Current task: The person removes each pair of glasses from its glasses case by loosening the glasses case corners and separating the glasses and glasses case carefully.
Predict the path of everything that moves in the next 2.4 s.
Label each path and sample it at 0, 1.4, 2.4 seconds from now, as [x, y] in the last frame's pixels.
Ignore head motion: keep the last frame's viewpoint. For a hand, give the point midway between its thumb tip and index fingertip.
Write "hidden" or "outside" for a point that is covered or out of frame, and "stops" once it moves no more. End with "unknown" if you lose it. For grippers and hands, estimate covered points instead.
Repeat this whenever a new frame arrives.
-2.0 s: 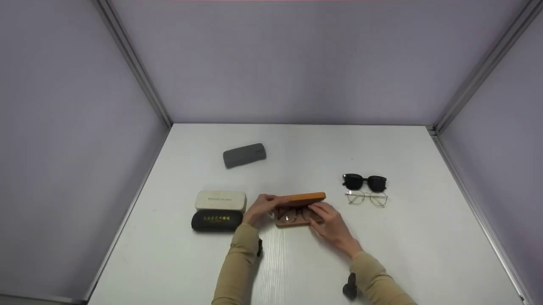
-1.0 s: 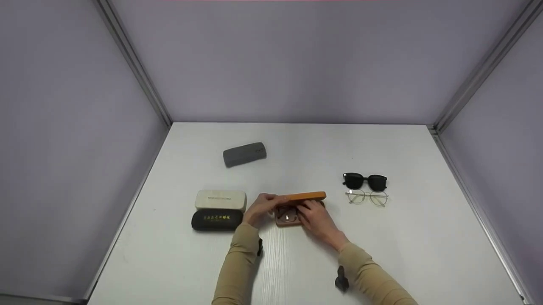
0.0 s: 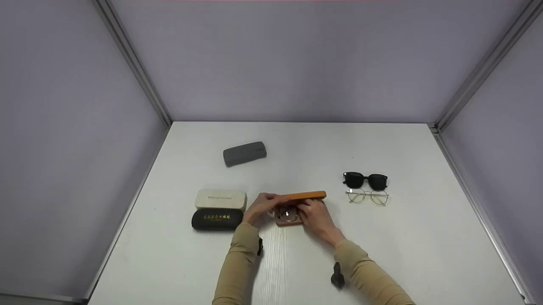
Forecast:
black-framed clear eyeglasses: [300, 213] [306, 214] [326, 220]
right hand: [297, 209] [304, 214] [324, 220]

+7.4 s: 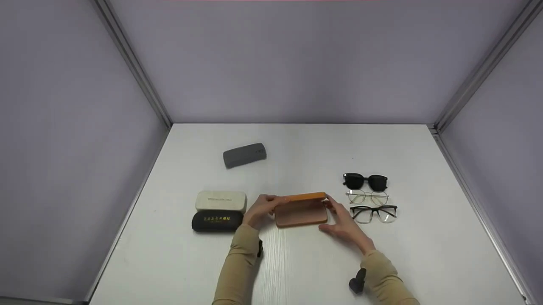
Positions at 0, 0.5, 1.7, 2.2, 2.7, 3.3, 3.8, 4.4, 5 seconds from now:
left hand: [286, 201] [285, 202] [287, 203] [286, 205] [286, 207] [286, 208] stops

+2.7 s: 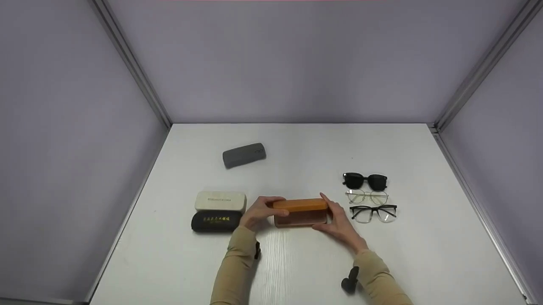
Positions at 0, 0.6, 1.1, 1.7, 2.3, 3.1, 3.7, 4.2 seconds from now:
orange glasses case: [300, 213] [300, 213] [300, 213] [301, 213] [300, 213] [298, 208] [290, 189] [267, 178]
left hand: [286, 207] [286, 208] [287, 210] [287, 213] [286, 211] [282, 206] [269, 187] [246, 175]
right hand: [315, 210] [314, 212] [313, 213] [316, 213] [312, 213] [316, 209] [309, 194] [286, 181]

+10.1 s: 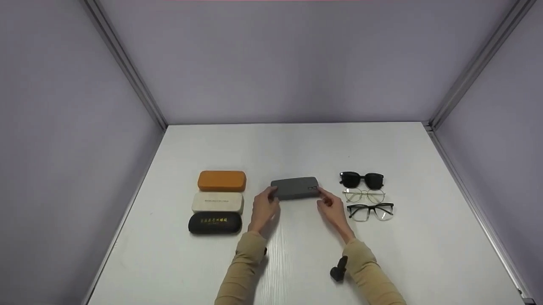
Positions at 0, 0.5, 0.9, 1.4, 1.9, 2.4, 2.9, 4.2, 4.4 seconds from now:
gray glasses case: [294, 188] [296, 196] [297, 203] stops
left hand: [276, 192] [277, 197] [279, 203] [280, 208] [280, 208] [279, 208] [279, 207] [278, 203] [279, 202]
right hand: [317, 195] [315, 198] [309, 203] [307, 208] stops

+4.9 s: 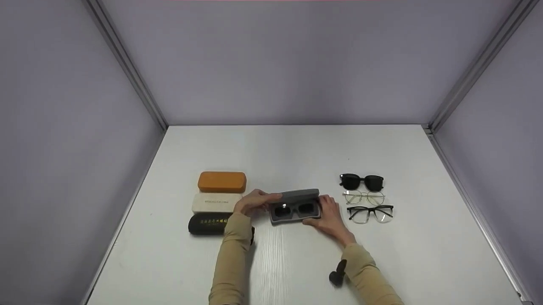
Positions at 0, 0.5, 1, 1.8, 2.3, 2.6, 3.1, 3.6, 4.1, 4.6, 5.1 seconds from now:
right hand: [307, 210] [308, 209] [308, 209] [307, 206] [294, 208] [291, 208] [291, 208] [292, 209] [293, 212] [292, 212] [297, 214]

